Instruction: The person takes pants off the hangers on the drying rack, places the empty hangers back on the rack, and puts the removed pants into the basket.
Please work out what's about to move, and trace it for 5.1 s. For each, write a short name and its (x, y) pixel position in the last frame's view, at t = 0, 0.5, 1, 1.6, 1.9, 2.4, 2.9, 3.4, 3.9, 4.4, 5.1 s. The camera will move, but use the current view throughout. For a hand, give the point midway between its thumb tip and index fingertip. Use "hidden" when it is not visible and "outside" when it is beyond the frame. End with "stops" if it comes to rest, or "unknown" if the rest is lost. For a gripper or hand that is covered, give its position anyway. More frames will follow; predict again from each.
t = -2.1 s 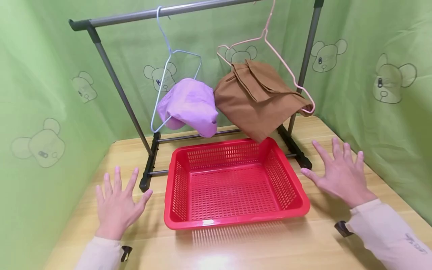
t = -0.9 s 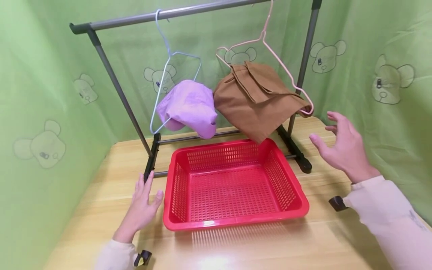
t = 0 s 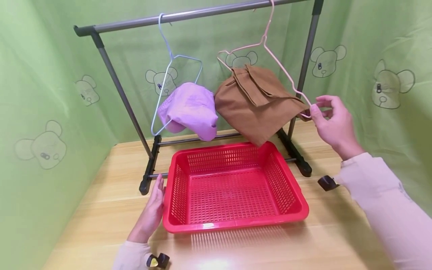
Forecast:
left hand: (172, 180) (178, 182) (181, 185) (181, 186) (181, 186) (181, 186) (184, 190) stops
right hand: (322, 104) (310, 101) (305, 101) (306, 100) (309, 99) (308, 99) (315, 96) (316, 95) (318, 94) (320, 94) (317, 93)

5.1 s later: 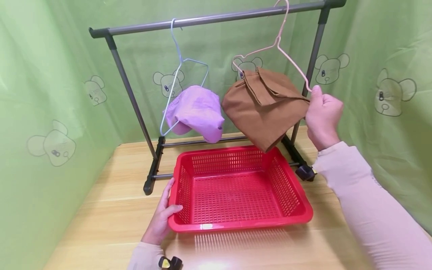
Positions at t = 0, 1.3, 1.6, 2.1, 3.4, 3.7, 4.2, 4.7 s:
pink wire hanger: (277, 46) (284, 44) (284, 44) (287, 38) (292, 43) (293, 47) (293, 53) (293, 55)
folded brown pants: (265, 108) (270, 108) (270, 108) (273, 105) (279, 110) (279, 114) (282, 119) (282, 123)
left hand: (189, 190) (189, 189) (189, 189) (189, 189) (189, 190) (188, 190) (188, 190) (188, 180)
right hand: (322, 98) (330, 99) (330, 98) (334, 95) (343, 101) (345, 105) (349, 109) (351, 109)

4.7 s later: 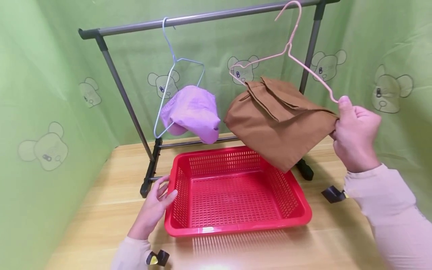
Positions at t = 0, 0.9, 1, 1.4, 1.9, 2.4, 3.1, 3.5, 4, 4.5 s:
pink wire hanger: (288, 53) (287, 56) (288, 57) (285, 60) (283, 62) (281, 64) (278, 66) (277, 66) (275, 67) (272, 69)
folded brown pants: (279, 122) (279, 127) (280, 127) (278, 130) (278, 132) (277, 134) (275, 135) stops
left hand: (185, 182) (186, 168) (190, 167) (199, 166) (211, 160) (227, 152) (237, 136) (244, 131) (245, 125) (256, 121)
right hand: (348, 108) (353, 112) (353, 112) (351, 114) (353, 116) (352, 117) (348, 118) (347, 118) (346, 119) (342, 121)

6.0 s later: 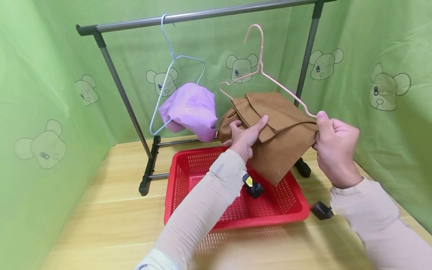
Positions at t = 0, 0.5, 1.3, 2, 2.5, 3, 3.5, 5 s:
pink wire hanger: (261, 71) (257, 73) (263, 66) (264, 68) (262, 69) (259, 73) (260, 73) (250, 83)
folded brown pants: (272, 136) (269, 136) (272, 126) (273, 131) (272, 131) (269, 136) (269, 137) (266, 138)
left hand: (264, 119) (265, 116) (263, 118) (255, 120) (256, 121) (261, 123) (262, 123) (263, 129)
right hand: (327, 125) (321, 127) (328, 121) (328, 120) (327, 122) (323, 124) (322, 125) (317, 134)

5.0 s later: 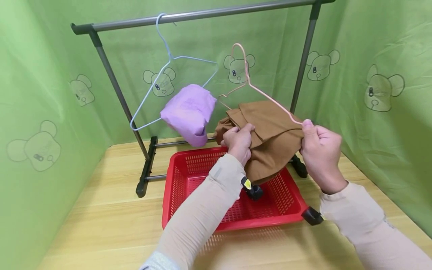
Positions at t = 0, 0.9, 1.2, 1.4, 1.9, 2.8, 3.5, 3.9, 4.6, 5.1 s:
pink wire hanger: (248, 83) (254, 82) (258, 83) (259, 82) (262, 82) (270, 79) (281, 75) (281, 74) (284, 70) (286, 68)
folded brown pants: (264, 139) (266, 137) (265, 136) (265, 135) (263, 133) (259, 131) (260, 133) (260, 134) (259, 137) (259, 142)
left hand: (261, 129) (259, 128) (257, 128) (256, 126) (253, 125) (247, 122) (246, 123) (245, 124) (245, 126) (245, 131)
right hand: (315, 134) (322, 135) (324, 135) (325, 135) (328, 134) (331, 132) (340, 130) (341, 129) (343, 126) (344, 126)

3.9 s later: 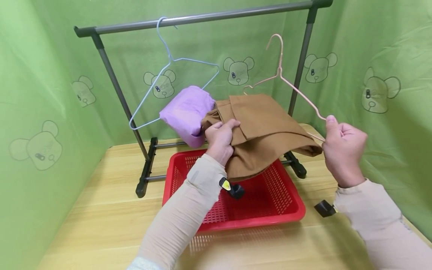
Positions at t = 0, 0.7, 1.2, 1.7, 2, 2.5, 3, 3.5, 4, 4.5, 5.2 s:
pink wire hanger: (279, 76) (282, 72) (283, 70) stops
folded brown pants: (259, 135) (257, 138) (257, 142) (256, 147) (254, 148) (253, 152) (249, 154) (246, 157) (245, 160) (243, 165) (241, 172)
left hand: (244, 125) (244, 127) (244, 131) (243, 134) (242, 136) (242, 137) (239, 141) (237, 143) (237, 146) (234, 151) (232, 158)

